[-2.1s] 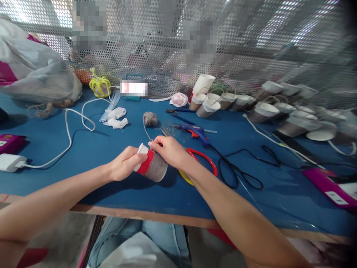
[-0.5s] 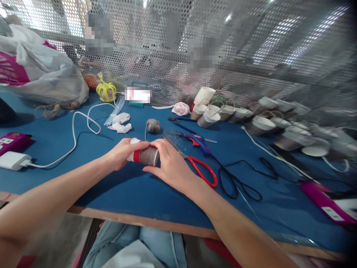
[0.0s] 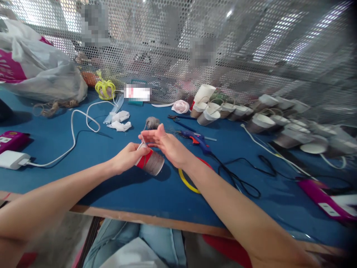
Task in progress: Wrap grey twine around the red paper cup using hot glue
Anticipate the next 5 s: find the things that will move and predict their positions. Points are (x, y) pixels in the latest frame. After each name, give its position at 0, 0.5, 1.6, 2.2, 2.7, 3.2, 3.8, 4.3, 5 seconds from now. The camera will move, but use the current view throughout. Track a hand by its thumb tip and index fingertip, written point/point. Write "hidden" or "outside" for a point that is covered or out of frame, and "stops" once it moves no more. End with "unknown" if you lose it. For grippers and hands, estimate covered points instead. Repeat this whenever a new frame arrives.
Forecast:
red paper cup wrapped in twine: (150, 161) (149, 159) (144, 156) (143, 157) (143, 156) (143, 156) (144, 157) stops
blue hot glue gun: (197, 139) (197, 139) (184, 159) (178, 165) (175, 168) (175, 167) (180, 164) (183, 160) (184, 155)
left hand: (152, 149)/(150, 158) (149, 146)/(149, 158) (144, 140)/(144, 154) (144, 142)/(146, 154) (144, 141)/(142, 152) (144, 141)/(142, 153) (145, 142)/(147, 155) (145, 143)/(146, 157) (146, 144)/(143, 158)
right hand: (158, 124)/(140, 135) (200, 127)/(199, 128) (175, 169)/(178, 172) (172, 172)/(172, 169) (171, 173)/(173, 173) (170, 174)/(171, 172) (174, 168)/(174, 169) (175, 167)/(182, 178) (175, 163)/(193, 178)

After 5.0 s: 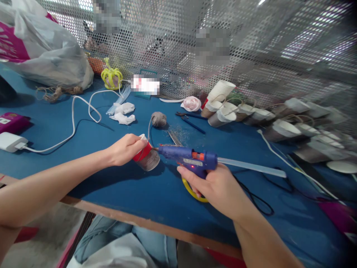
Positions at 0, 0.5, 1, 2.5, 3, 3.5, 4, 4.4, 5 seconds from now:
red paper cup wrapped in twine: (146, 155) (145, 154) (145, 154) (147, 154) (153, 161) (153, 164) (151, 166) (155, 167) (157, 168)
blue hot glue gun: (191, 159) (187, 163) (177, 175) (212, 133) (207, 142) stops
left hand: (148, 141)/(143, 156) (146, 140)/(147, 154) (146, 138)/(144, 153) (146, 139)/(140, 153) (152, 150)/(141, 163) (154, 146)/(148, 161) (154, 149)/(148, 161) (156, 152)/(147, 165) (153, 156)/(143, 169)
right hand: (178, 166)/(198, 185) (177, 172)/(182, 181) (170, 180)/(172, 177) (208, 135)/(206, 138) (167, 137)/(162, 151) (167, 132)/(165, 136) (177, 130)/(176, 137) (172, 130)/(171, 139) (163, 137)/(163, 146)

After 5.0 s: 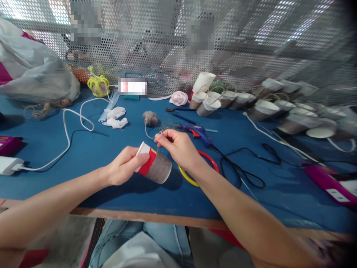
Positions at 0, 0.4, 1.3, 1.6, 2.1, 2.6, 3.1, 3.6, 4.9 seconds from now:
red paper cup wrapped in twine: (154, 165) (154, 164) (153, 165) (153, 164) (152, 154) (145, 149) (150, 158) (148, 156) (144, 153)
blue hot glue gun: (198, 133) (198, 133) (198, 133) (198, 133) (198, 133) (198, 133) (198, 133) (197, 132) (182, 153)
left hand: (149, 154)/(141, 168) (148, 153)/(140, 168) (148, 154)/(138, 168) (149, 152)/(141, 166) (146, 144)/(149, 157) (145, 137)/(149, 146) (152, 148)/(148, 158) (147, 144)/(147, 154) (143, 141)/(142, 153)
right hand: (155, 135)/(157, 143) (154, 137)/(157, 145) (151, 141)/(154, 150) (150, 141)/(156, 151) (158, 130)/(151, 145) (147, 159)/(147, 138) (160, 132)/(144, 136) (200, 135)/(203, 134) (177, 158)/(175, 161)

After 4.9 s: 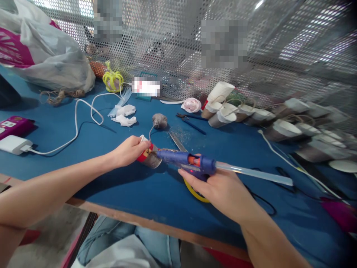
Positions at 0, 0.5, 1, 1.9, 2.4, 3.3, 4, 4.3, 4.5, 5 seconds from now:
blue hot glue gun: (190, 162) (188, 165) (188, 164) (188, 166) (193, 155) (192, 151) (198, 155) (198, 156) (198, 157) (196, 162)
right hand: (185, 167)/(181, 169) (184, 170)/(181, 174) (186, 166)/(181, 172) (186, 168)/(181, 173) (187, 161)/(186, 168) (183, 161)/(201, 177) (186, 165)/(204, 183) (187, 167)/(201, 185) (188, 167)/(203, 186) (186, 170)/(191, 179)

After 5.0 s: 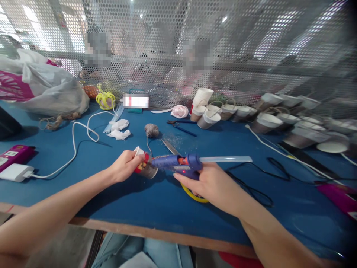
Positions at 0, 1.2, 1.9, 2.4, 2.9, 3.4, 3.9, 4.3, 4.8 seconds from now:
red paper cup wrapped in twine: (146, 165) (148, 167) (148, 163) (151, 169) (150, 171) (152, 175) stops
blue hot glue gun: (181, 164) (191, 138) (190, 142) stops
left hand: (145, 155)/(143, 166) (146, 158)/(141, 171) (145, 158)/(139, 170) (148, 168)/(143, 179) (149, 157)/(148, 168) (150, 163)/(148, 175) (150, 166)/(139, 179) (149, 168)/(139, 182) (148, 169)/(138, 181)
right hand: (176, 173)/(183, 181) (189, 141)/(190, 142) (156, 140)/(152, 154) (152, 149)/(146, 155) (161, 145)/(165, 149) (159, 145)/(164, 150) (155, 149)/(159, 155) (153, 152)/(158, 158) (151, 153)/(157, 159)

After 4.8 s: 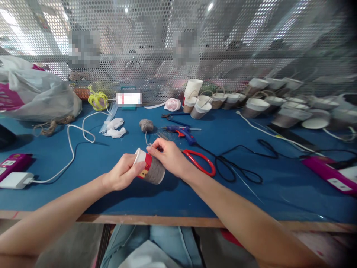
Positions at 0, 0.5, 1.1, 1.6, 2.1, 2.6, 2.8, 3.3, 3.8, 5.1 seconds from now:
red paper cup wrapped in twine: (150, 167) (150, 166) (144, 152) (143, 136) (142, 145) (143, 157) (146, 161) (145, 161) (143, 158) (141, 158)
blue hot glue gun: (184, 132) (184, 132) (184, 132) (184, 132) (184, 132) (184, 132) (184, 132) (183, 131) (183, 130) (168, 157)
left hand: (145, 161)/(136, 174) (145, 162)/(136, 174) (141, 147)/(147, 150) (142, 144)/(137, 131) (143, 146)/(143, 146) (146, 150)/(143, 155) (148, 154)/(144, 163) (145, 150)/(146, 159) (142, 148)/(142, 158) (140, 145)/(144, 154)
right hand: (147, 147)/(153, 152) (146, 145)/(150, 152) (146, 154)/(146, 144) (151, 138)/(143, 140) (147, 151)/(147, 138) (144, 153)/(141, 145) (150, 143)/(139, 145) (167, 125)/(167, 131) (181, 131)/(182, 128) (166, 163)/(165, 164)

